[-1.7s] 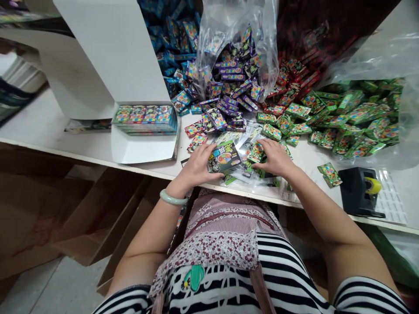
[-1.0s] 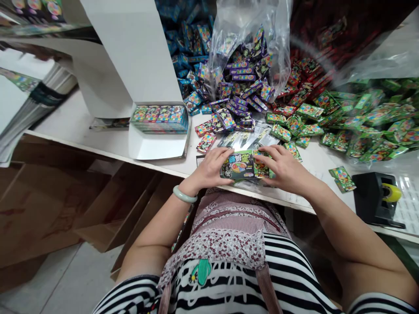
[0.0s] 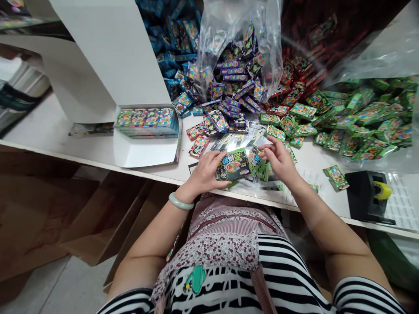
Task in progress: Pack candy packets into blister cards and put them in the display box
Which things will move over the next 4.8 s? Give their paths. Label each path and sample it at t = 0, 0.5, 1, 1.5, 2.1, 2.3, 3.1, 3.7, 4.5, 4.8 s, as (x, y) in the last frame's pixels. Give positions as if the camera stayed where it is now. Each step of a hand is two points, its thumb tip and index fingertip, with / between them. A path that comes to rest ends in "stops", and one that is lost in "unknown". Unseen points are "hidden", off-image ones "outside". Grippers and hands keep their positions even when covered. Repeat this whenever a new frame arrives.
black and green blister card: (233, 165) (231, 165) (224, 158) (214, 160) (222, 161) (227, 163) (228, 165) (229, 167) (211, 159) (213, 162)
red candy packet: hidden hidden (286, 99) (267, 134) (264, 135) (256, 160) (254, 162) (247, 161) hidden hidden
purple candy packet: hidden hidden hidden hidden hidden hidden hidden hidden (261, 114) (262, 142)
left hand: (232, 182)/(231, 152) (229, 181)/(228, 149) (225, 175)/(221, 143) (218, 178)/(210, 144) (224, 180)/(218, 144) (227, 182)/(224, 146) (229, 186)/(227, 148) (230, 185)/(226, 150) (217, 177)/(205, 143) (218, 181)/(207, 145)
right hand: (253, 158)/(251, 144) (290, 106)/(294, 97) (297, 90)/(297, 92) (263, 160)/(265, 162) (263, 151)/(254, 128) (261, 171)/(244, 151) (255, 174)/(243, 153) (245, 164)/(238, 149) (265, 110)/(263, 107) (264, 136)/(262, 129)

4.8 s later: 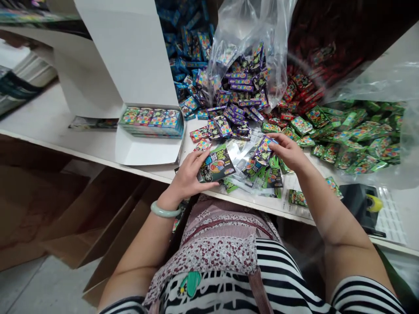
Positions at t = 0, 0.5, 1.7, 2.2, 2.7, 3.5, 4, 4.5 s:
black and green blister card: (215, 166) (222, 166) (229, 174) (228, 172) (229, 169) (199, 173) (191, 153) (182, 147)
purple candy packet: (264, 150) (256, 150) (256, 170) (252, 169) (244, 164) hidden hidden hidden
left hand: (219, 184)/(212, 149) (223, 186)/(218, 151) (227, 193)/(229, 157) (228, 192)/(227, 155) (228, 190)/(224, 156) (197, 198)/(190, 155) (180, 163)/(205, 142) (175, 144)/(199, 135)
right hand: (266, 144)/(263, 137) (250, 147)/(255, 142) (258, 179)/(243, 160) (254, 180)/(242, 158) (247, 172)/(241, 157) (184, 80)/(185, 72) (181, 47)/(193, 29) (189, 62)/(189, 49)

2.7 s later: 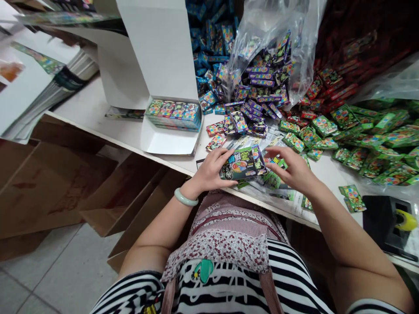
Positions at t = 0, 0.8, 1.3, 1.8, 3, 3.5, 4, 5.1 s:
black and green blister card: (242, 164) (213, 164) (206, 144) (199, 138) (198, 138) (199, 138) (212, 140) (239, 148)
blue candy packet: hidden hidden hidden hidden (204, 61) (208, 70) (241, 103) (273, 158)
left hand: (239, 184)/(239, 150) (210, 188)/(206, 147) (197, 153)/(221, 136) (193, 135)/(215, 127) (195, 131)/(213, 126) (196, 131)/(215, 126) (203, 138)/(221, 131) (238, 169)/(234, 135)
right hand: (261, 169)/(256, 152) (205, 73)/(206, 65) (204, 40)/(217, 20) (211, 55)/(212, 42) (199, 73)/(203, 55) (215, 77)/(210, 71) (256, 103)/(243, 105) (265, 162)/(278, 155)

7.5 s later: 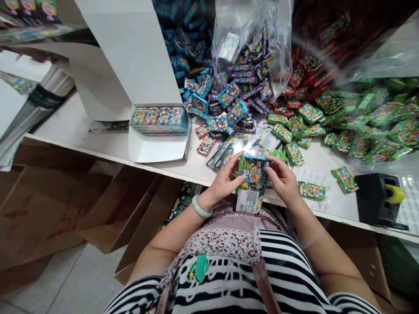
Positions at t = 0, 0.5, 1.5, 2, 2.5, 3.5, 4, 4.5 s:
black and green blister card: (251, 183) (249, 186) (257, 188) (281, 185) (282, 187) (243, 186) (225, 183) (138, 112)
left hand: (247, 176)/(243, 152) (244, 160)/(243, 157) (245, 172)/(248, 166) (245, 165)/(243, 161) (248, 164)/(247, 161) (253, 166)/(248, 164) (216, 184)/(223, 171) (154, 124)/(160, 113)
right hand: (266, 168)/(263, 158) (263, 163)/(263, 159) (261, 173)/(259, 174) (330, 171)/(326, 170) (340, 176)/(340, 178) (248, 160)/(258, 162) (259, 151)/(257, 152) (265, 173)/(265, 172)

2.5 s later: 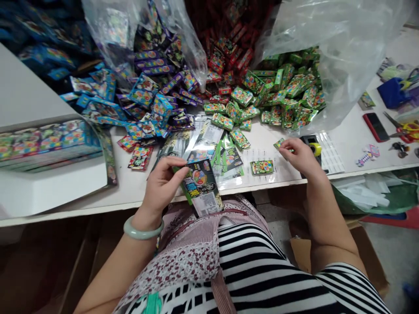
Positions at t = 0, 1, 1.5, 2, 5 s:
black and green blister card: (202, 188) (188, 193) (166, 193) (2, 142) (20, 141)
left hand: (187, 167)/(185, 165) (190, 168)/(185, 169) (140, 208)/(152, 188) (29, 155)/(37, 136) unknown
right hand: (277, 150)/(278, 152) (182, 164)/(197, 162) (188, 151)/(193, 152) (208, 171)/(211, 169) (182, 174)/(185, 160)

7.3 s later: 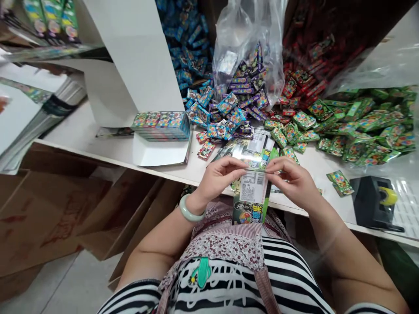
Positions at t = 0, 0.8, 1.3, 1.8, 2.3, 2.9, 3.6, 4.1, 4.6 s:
black and green blister card: (252, 195) (248, 197) (253, 197) (254, 193) (256, 195) (248, 194) (247, 195) (234, 159) (236, 163)
left hand: (247, 170)/(245, 168) (243, 179)/(242, 175) (249, 175)/(250, 173) (249, 170)/(247, 166) (252, 171)/(251, 168) (247, 171)/(246, 172) (244, 172)/(246, 165) (217, 159)/(209, 152) (221, 169)/(210, 153)
right hand: (265, 175)/(267, 175) (263, 183)/(261, 178) (265, 178)/(262, 174) (316, 175)/(314, 174) (320, 173)/(322, 173) (248, 169)/(255, 168) (248, 170)/(248, 172) (287, 161)/(293, 159) (295, 157)/(296, 145)

